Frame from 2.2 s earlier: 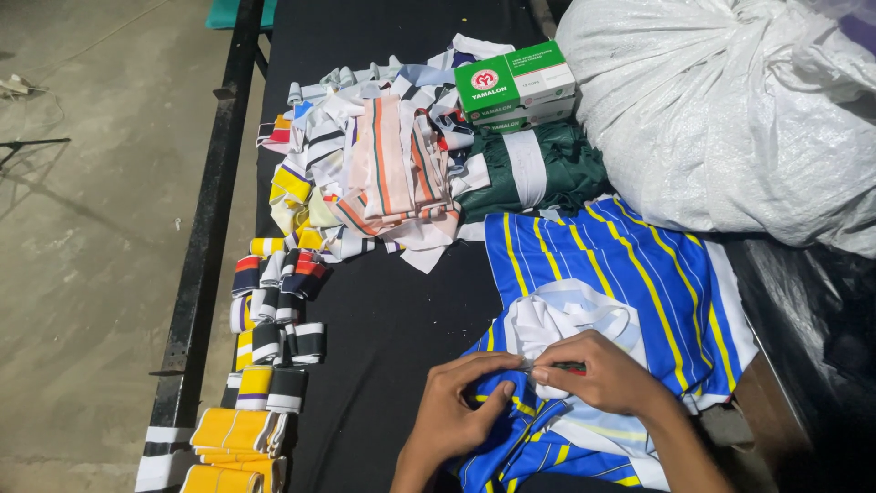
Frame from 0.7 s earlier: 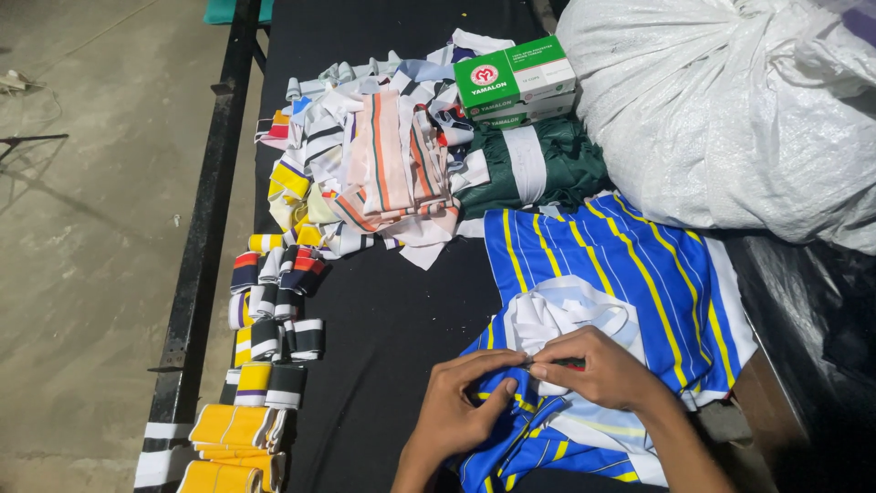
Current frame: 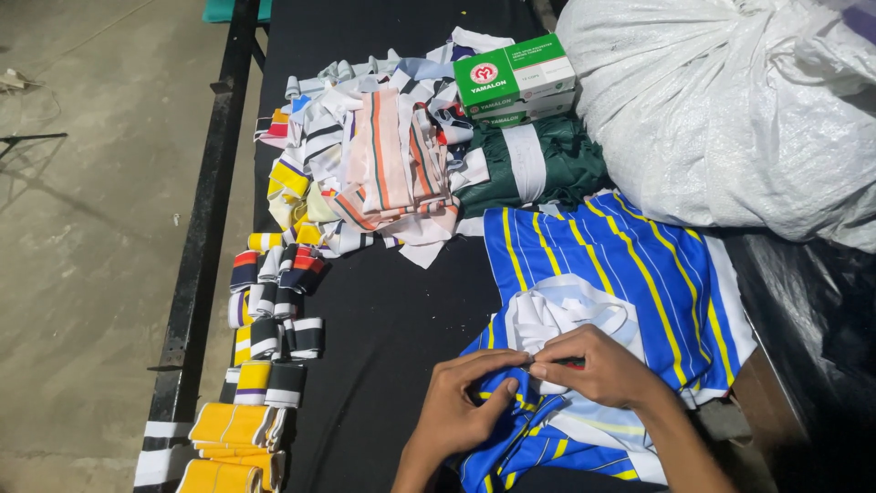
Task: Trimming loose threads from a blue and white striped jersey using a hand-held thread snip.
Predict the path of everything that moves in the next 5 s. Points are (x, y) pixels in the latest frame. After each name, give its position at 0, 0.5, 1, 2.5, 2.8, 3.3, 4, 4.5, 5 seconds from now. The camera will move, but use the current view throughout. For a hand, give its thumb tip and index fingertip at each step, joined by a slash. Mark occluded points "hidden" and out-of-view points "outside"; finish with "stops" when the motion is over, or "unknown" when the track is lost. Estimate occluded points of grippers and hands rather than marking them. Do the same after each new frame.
red and black thread snip: (553, 360) (553, 362) (553, 362) (553, 352) (550, 350) (549, 350) (546, 351) (541, 351) (536, 353)
left hand: (519, 379)/(527, 359) (520, 381)/(528, 360) (524, 383)/(532, 361) (513, 368)/(509, 368) (511, 364)/(514, 363) (510, 363)/(512, 359) (507, 359)/(512, 358) (488, 350)/(494, 347) (497, 356)/(500, 346)
right hand: (528, 370)/(541, 386) (531, 373)/(539, 387) (528, 372)/(557, 388) (529, 370)/(530, 366) (526, 368)/(531, 365) (523, 369)/(528, 365) (523, 364)/(520, 359) (529, 361)/(516, 344) (523, 365)/(511, 347)

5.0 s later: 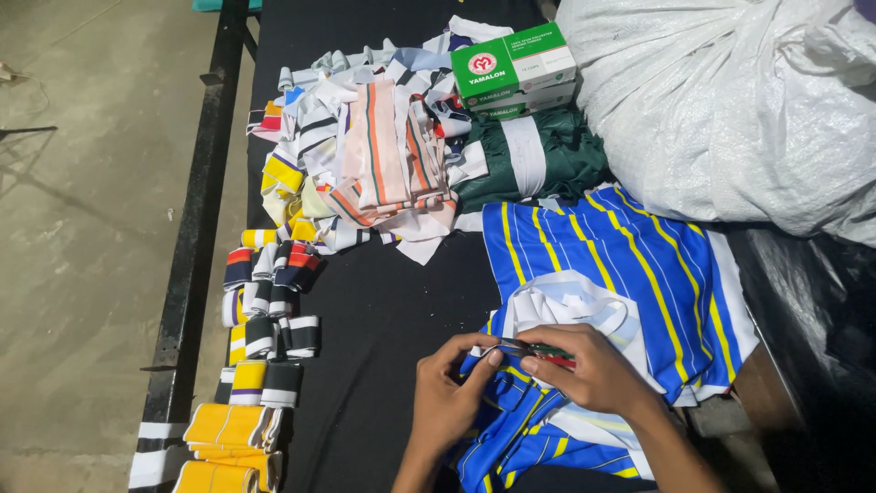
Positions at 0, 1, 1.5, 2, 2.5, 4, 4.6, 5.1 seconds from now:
left hand: (497, 353)/(500, 343) (501, 361)/(506, 356) (502, 364)/(506, 360) (502, 365)/(507, 362) (495, 359)/(506, 353) (500, 364)/(499, 365) stops

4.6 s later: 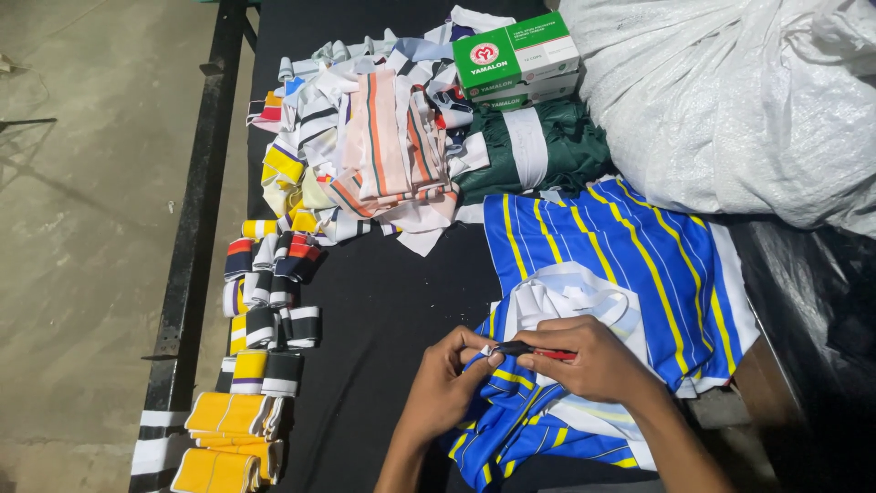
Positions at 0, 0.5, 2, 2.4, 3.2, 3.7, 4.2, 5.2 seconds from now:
blue jersey with yellow and white stripes: (554, 394) (554, 397) (543, 388) (547, 398) (531, 391) (529, 394) stops
red and black thread snip: (531, 351) (531, 353) (557, 349) (538, 365) (584, 338) (563, 332) (558, 337) (548, 354)
left hand: (499, 353)/(495, 358) (499, 355)/(499, 357) (487, 352)/(482, 331) (505, 365)/(503, 368) (447, 371)/(413, 402) (466, 338)/(462, 293) (493, 348)/(492, 322) (490, 336)/(494, 337)
right hand: (520, 363)/(508, 340) (519, 365)/(508, 343) (536, 364)/(525, 354) (511, 378)/(504, 365) (569, 357)/(577, 361) (538, 349)/(547, 341) (533, 348)/(532, 346) (526, 365)/(514, 354)

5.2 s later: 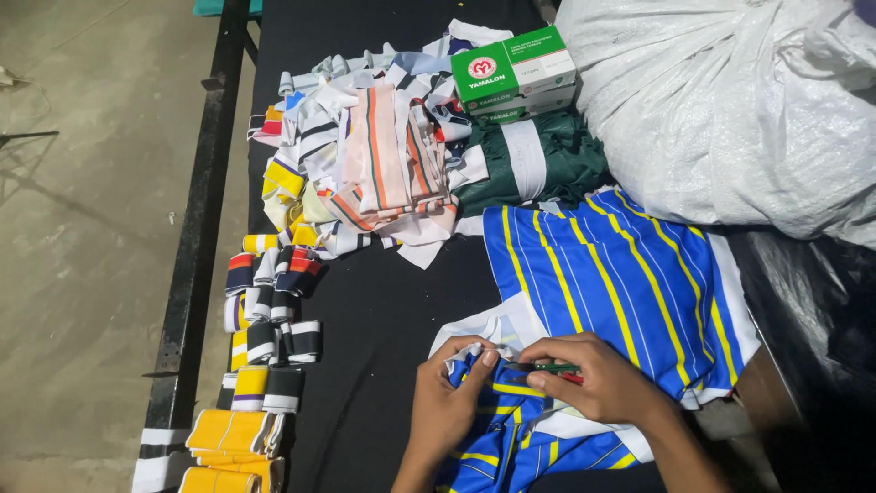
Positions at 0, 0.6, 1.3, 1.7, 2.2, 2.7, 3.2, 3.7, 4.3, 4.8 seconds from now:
left hand: (492, 351)/(497, 351) (466, 339)/(472, 346) (490, 349)/(498, 351) (483, 345)/(490, 347) (490, 350)/(497, 349) (493, 350)/(502, 351) (494, 352)/(502, 350) (491, 359)/(484, 332) (504, 365)/(500, 355) (505, 365)/(507, 352)
right hand: (529, 380)/(516, 368) (543, 371)/(531, 355) (530, 373)/(516, 356) (529, 373)/(516, 356) (530, 373)/(516, 353) (531, 368)/(518, 350) (526, 369)/(512, 354) stops

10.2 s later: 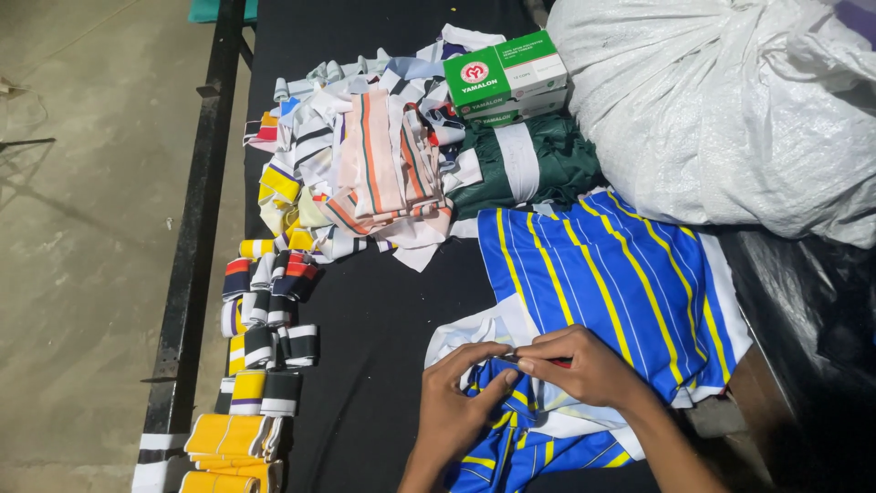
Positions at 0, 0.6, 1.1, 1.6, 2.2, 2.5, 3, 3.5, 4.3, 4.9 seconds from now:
left hand: (513, 371)/(509, 348) (514, 371)/(510, 350) (519, 375)/(517, 352) (504, 367)/(492, 325) (497, 364)/(497, 347) (474, 350)/(473, 345) (506, 377)/(500, 376) (502, 373)/(500, 354) (495, 364)/(491, 344) (502, 367)/(497, 345)
right hand: (520, 366)/(506, 356) (522, 366)/(507, 358) (519, 366)/(527, 385) (540, 362)/(521, 358) (520, 361)/(522, 360) (524, 360)/(529, 359) (521, 359)/(527, 359) (527, 371)/(521, 367) (524, 366)/(509, 355) (521, 366)/(506, 354)

